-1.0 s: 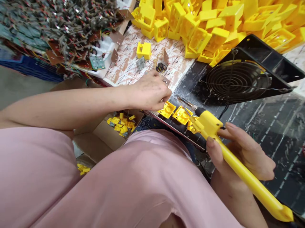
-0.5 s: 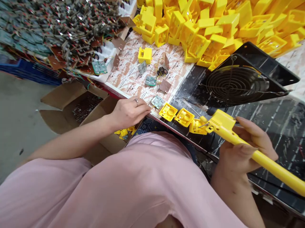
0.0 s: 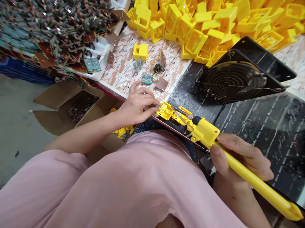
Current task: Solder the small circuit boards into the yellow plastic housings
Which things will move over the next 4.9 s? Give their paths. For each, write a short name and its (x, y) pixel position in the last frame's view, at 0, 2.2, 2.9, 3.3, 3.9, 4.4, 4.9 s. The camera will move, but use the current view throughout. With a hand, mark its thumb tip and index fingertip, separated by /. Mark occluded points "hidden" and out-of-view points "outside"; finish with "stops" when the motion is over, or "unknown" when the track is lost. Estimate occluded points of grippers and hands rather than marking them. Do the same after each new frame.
yellow soldering gun: (222, 151) (196, 104) (196, 105) (200, 101) (209, 108) (285, 153) (250, 152)
yellow plastic housing: (181, 116) (180, 112) (179, 111) (182, 108) (179, 108) stops
small green circuit board with wires: (147, 79) (147, 79) (149, 80) (156, 67) (174, 74) stops
small green circuit board with wires: (138, 65) (138, 65) (147, 68) (148, 66) (147, 68) stops
left hand: (157, 106)/(157, 109) (179, 34)/(175, 32) (153, 91)/(150, 90) (168, 40)/(162, 41) (169, 96)/(167, 99) (174, 101)/(172, 104) (173, 103)/(170, 106)
right hand: (206, 141)/(226, 138) (179, 117)/(182, 110) (178, 118)/(181, 110) (181, 114)/(183, 107) (183, 121)/(189, 113) outside/(291, 137) (230, 139)/(261, 133)

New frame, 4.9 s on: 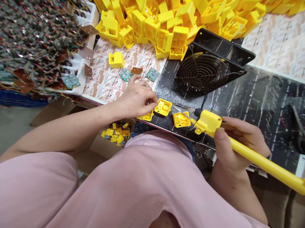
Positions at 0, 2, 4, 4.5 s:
yellow soldering gun: (226, 138) (217, 140) (190, 112) (187, 107)
yellow plastic housing: (145, 115) (145, 115) (70, 138) hidden
yellow plastic housing: (182, 120) (182, 120) (174, 117) (171, 112)
small green circuit board with wires: (152, 75) (152, 75) (152, 75) (153, 54)
left hand: (155, 103)/(154, 106) (156, 99)/(155, 102) (122, 111)/(125, 98) (147, 59)/(157, 52)
right hand: (210, 129)/(231, 118) (200, 130)/(218, 117) (174, 122)/(173, 118) (172, 119)/(170, 113)

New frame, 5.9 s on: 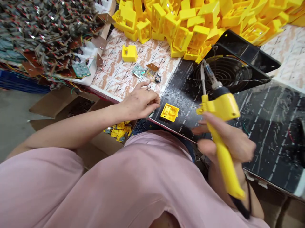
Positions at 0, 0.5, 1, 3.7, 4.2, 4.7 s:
yellow soldering gun: (220, 130) (224, 152) hidden (233, 144) (230, 141) (206, 111)
yellow plastic housing: (129, 53) (129, 53) (129, 53) (129, 53) (132, 52) (176, 95)
left hand: (158, 104)/(156, 107) (164, 104)/(162, 106) (164, 104)/(161, 106) (163, 111)/(159, 114) (131, 58)/(136, 45) (177, 90)/(175, 85)
right hand: (188, 133)/(193, 116) (202, 139)/(217, 133) unknown

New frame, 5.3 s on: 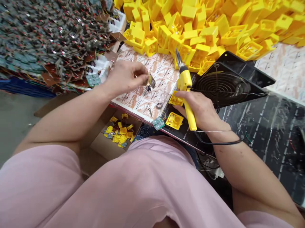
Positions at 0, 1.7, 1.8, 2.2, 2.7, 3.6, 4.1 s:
yellow soldering gun: (186, 92) (221, 149) (217, 146) (218, 145) (217, 143) (214, 140) (222, 144)
yellow plastic housing: (176, 99) (176, 108) stops
small green circuit board with wires: (150, 81) (157, 71) stops
left hand: (148, 72)/(147, 74) (164, 105)/(163, 108) (165, 105)/(164, 108) (165, 106)/(163, 108) (165, 103)/(165, 100) (172, 98)/(166, 102) (171, 98)/(165, 101)
right hand: (175, 104)/(175, 94) (201, 138)/(216, 132) (197, 135)/(206, 138) (200, 135)/(206, 140) unknown

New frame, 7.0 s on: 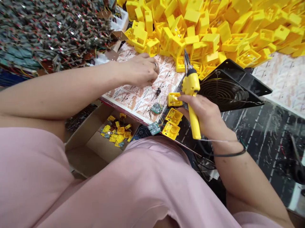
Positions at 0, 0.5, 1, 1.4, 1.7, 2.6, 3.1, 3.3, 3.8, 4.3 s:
yellow soldering gun: (192, 96) (184, 93) (202, 116) (226, 146) (222, 143) (236, 144) (244, 138) (243, 134) (235, 138) (235, 140)
yellow plastic housing: (174, 99) (174, 101) (175, 107) stops
left hand: (151, 82)/(151, 84) (152, 94)/(155, 94) (166, 104)/(166, 106) (169, 104)/(165, 105) (169, 105)/(164, 105) (168, 104)/(163, 105) (164, 98)/(164, 95) (166, 97)/(167, 96) (166, 95)/(164, 96) (167, 101)/(166, 102)
right hand: (180, 108)/(176, 100) (171, 106)/(172, 95) unknown

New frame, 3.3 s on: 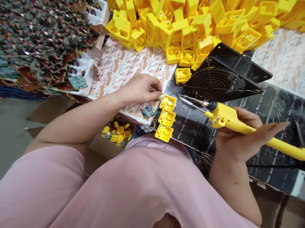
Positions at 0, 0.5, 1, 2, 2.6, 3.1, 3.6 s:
yellow soldering gun: (241, 127) (231, 132) (230, 135) (229, 140) (252, 154) (238, 151) (223, 130)
yellow plastic housing: (164, 132) (164, 132) (164, 132) (164, 132) (149, 141) hidden hidden
left hand: (158, 93)/(159, 92) (157, 90)/(157, 92) (159, 97)/(158, 98) (158, 99)/(158, 98) (150, 133)/(150, 127) (148, 40)/(141, 32) (163, 108)/(165, 91)
right hand: (276, 119)/(231, 111) (220, 121)/(233, 110) unknown

